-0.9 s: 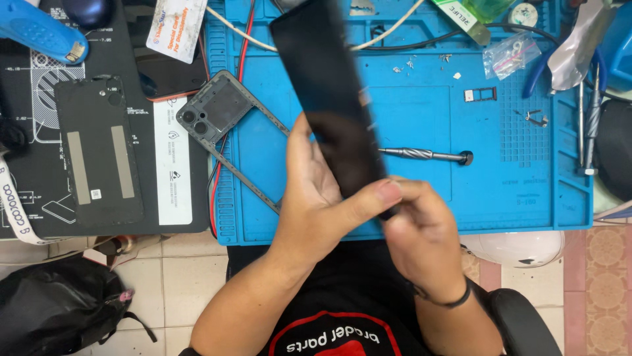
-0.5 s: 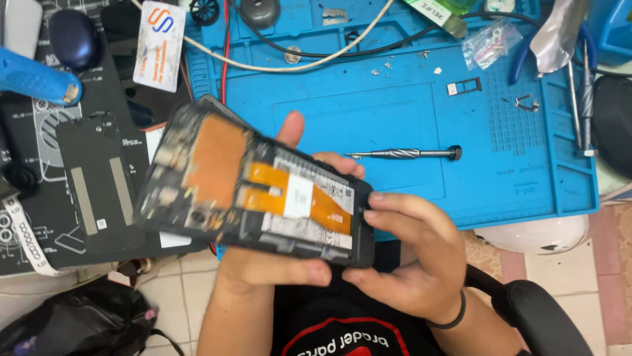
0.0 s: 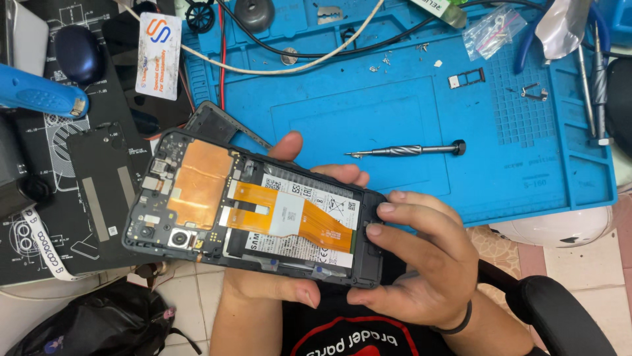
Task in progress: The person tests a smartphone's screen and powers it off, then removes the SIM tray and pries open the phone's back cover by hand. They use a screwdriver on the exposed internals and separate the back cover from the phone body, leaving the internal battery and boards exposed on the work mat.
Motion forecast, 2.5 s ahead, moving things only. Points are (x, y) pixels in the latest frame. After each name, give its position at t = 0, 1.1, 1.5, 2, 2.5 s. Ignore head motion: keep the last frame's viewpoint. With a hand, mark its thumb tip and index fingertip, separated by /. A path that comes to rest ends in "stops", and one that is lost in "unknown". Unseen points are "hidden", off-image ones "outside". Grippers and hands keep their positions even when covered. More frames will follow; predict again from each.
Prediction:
opened black smartphone body: (255, 210) (253, 206) (215, 210) (12, 333) outside
gray plastic phone midframe: (255, 170) (255, 170) (255, 170) (248, 170) (199, 131)
left hand: (315, 292)/(294, 135) (311, 284)/(292, 143) (286, 291)/(257, 149) outside/(62, 231) outside/(33, 267)
right hand: (348, 297)/(378, 228) (350, 304)/(364, 223) (362, 245)/(362, 185) (255, 253)/(245, 169) (199, 202)/(181, 197)

